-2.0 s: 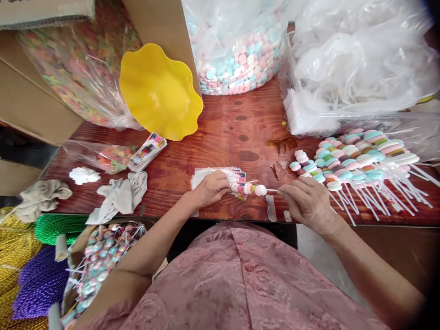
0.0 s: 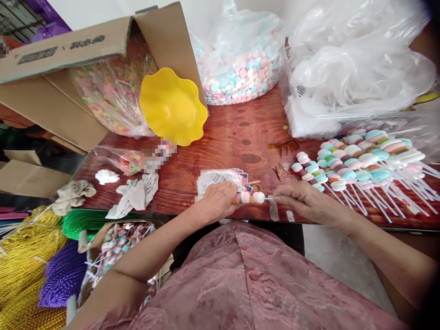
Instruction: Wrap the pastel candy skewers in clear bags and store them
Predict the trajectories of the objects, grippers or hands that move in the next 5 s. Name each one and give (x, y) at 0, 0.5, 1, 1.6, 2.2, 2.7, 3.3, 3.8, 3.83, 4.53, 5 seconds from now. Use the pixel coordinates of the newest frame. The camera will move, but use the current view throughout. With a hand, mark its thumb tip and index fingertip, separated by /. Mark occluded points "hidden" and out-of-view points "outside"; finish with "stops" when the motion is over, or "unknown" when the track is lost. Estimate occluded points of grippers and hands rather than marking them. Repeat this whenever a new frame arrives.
pastel candy skewer: (245, 197) (243, 202) (244, 203) (243, 196) (239, 200) (240, 201) (237, 203) (233, 196) (233, 194) (230, 196) (231, 200)
left hand: (239, 203)/(236, 196) (247, 213)/(243, 205) (243, 210)/(251, 197) (230, 202)/(235, 192) (243, 214)/(237, 207) (242, 212)/(237, 205) (244, 211)/(236, 207) (246, 210)/(241, 201) (244, 208)/(239, 201) (234, 199)/(229, 197) (241, 213)/(233, 209)

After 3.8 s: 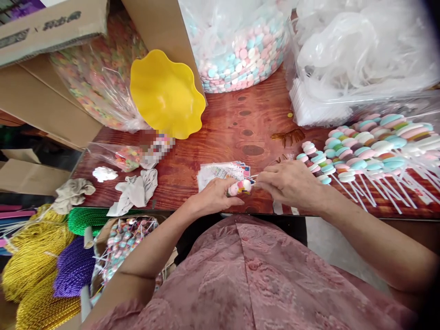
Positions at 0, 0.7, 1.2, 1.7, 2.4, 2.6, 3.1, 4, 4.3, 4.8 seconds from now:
pastel candy skewer: (235, 189) (232, 191) (233, 196) (231, 191) (230, 200) (234, 183) (239, 175) (238, 188) (225, 202) (234, 189)
clear printed candy bag: (232, 191) (230, 191) (231, 196) (230, 191) (229, 202) (236, 184) (240, 180) (236, 193) (223, 206) (234, 190)
left hand: (247, 204)/(241, 196) (236, 194)/(230, 192) (244, 208)/(235, 204) (242, 200)/(234, 197) (248, 185)/(244, 193) (243, 167)/(241, 175) (237, 161)/(246, 166) (246, 167)/(244, 182) (249, 181)/(241, 196) (245, 191)/(236, 200)
right hand: (260, 182)/(261, 186) (256, 190)/(257, 194) (257, 197)/(256, 205) unknown

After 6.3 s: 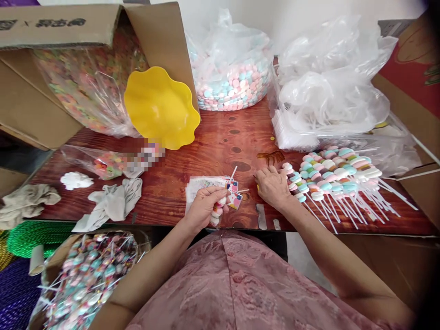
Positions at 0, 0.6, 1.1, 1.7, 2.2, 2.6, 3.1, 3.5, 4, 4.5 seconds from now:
pastel candy skewer: (219, 207) (228, 214) (226, 211) (227, 207) (227, 213) (222, 233) (216, 239) (229, 233) (246, 226) (198, 220)
clear printed candy bag: (219, 210) (226, 218) (226, 213) (227, 208) (227, 215) (220, 233) (213, 238) (228, 237) (248, 234) (197, 222)
gold twist tie: hidden (244, 198) (236, 200) (236, 202) (238, 203) (243, 227) (240, 214) (238, 204) (235, 190) (201, 218)
left hand: (230, 190)/(228, 196) (243, 200)/(241, 205) (239, 198)/(236, 208) (234, 205)/(230, 217) (236, 202)/(233, 212) (247, 227)/(239, 230) (241, 255)/(236, 250) (243, 224)/(239, 222) (237, 186)/(241, 172) (191, 226)/(199, 224)
right hand: (262, 179)/(259, 181) (248, 203)/(244, 205) (242, 205)/(239, 203) (240, 204)/(243, 195) (240, 206)/(242, 209) (246, 225)/(248, 230) (246, 243)/(242, 248) (247, 207)/(244, 212) (241, 195)/(238, 197) (196, 222)/(205, 229)

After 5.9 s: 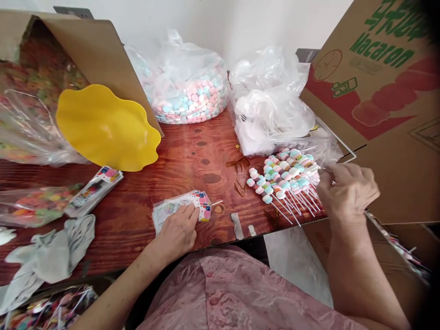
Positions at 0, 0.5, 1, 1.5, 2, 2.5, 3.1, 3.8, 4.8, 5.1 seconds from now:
pastel candy skewer: (313, 171) (282, 178) (253, 184) (228, 201) (220, 206) (218, 213) (216, 215) (208, 218) (203, 221) (201, 226)
clear printed candy bag: (180, 209) (177, 213) (175, 210) (176, 210) (174, 213) (173, 215) (172, 215) (176, 220) (188, 227) (190, 232)
left hand: (188, 226)/(198, 214) (189, 226)/(195, 219) (193, 211)/(196, 205) (189, 211)/(190, 215) (189, 209)/(187, 216) (188, 212)/(189, 217) (189, 212)/(190, 216) (189, 217)/(193, 221) (190, 225)/(201, 214) (193, 226)/(208, 209)

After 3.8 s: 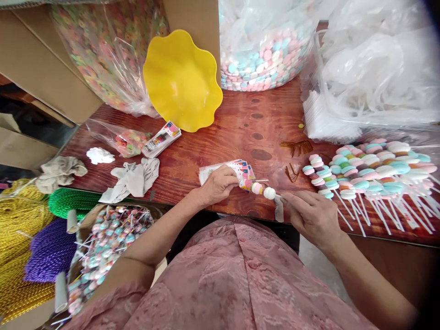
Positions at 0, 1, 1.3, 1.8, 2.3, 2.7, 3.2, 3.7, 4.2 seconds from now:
pastel candy skewer: (257, 188) (249, 189) (246, 194) (247, 199) (243, 191) (245, 195) (250, 186) (253, 192) (255, 189)
clear printed candy bag: (229, 180) (235, 189) (235, 193) (240, 199) (233, 190) (236, 196) (234, 179) (236, 192) (234, 184)
left hand: (237, 182)/(239, 187) (234, 190)/(247, 184) (237, 192)/(256, 181) (250, 210)/(272, 186) (245, 202)/(237, 191) (240, 213)/(241, 206) (235, 180)/(236, 177) (230, 197)/(237, 193) (237, 184)/(232, 186)
right hand: (289, 202)/(280, 199) (280, 200)/(273, 201) (275, 203)/(275, 211) (280, 204)/(271, 207) (269, 197)/(268, 204) (276, 201)/(269, 203) (275, 197)/(276, 206) (287, 198)/(281, 201) (286, 202)/(282, 207)

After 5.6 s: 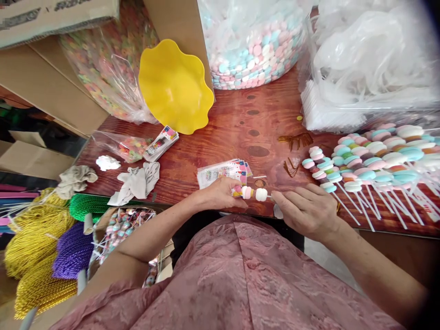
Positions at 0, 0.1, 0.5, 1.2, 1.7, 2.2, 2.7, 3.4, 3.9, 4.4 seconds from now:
pastel candy skewer: (246, 192) (245, 193) (244, 191) (240, 192) (238, 195) (240, 195) (251, 176) (240, 184) (238, 181) (235, 181)
clear printed candy bag: (233, 192) (233, 190) (233, 189) (232, 190) (231, 190) (232, 192) (228, 164) (219, 164) (214, 162) (214, 160)
left hand: (246, 207)/(240, 202) (241, 199)/(237, 197) (238, 191)/(237, 188) (234, 189)/(236, 186) (231, 192)/(232, 189) (230, 196)/(236, 195) (250, 191)/(239, 159) (222, 143)/(228, 165) (223, 151)/(221, 168) (229, 148)/(228, 167)
right hand: (279, 201)/(269, 199) (277, 204)/(267, 204) (274, 200)/(270, 203) (264, 204)/(264, 209) (266, 214)/(259, 214) (263, 205)/(261, 212) (269, 195)/(267, 204) (261, 202)/(256, 200) (259, 197)/(258, 208) (253, 199)/(247, 194)

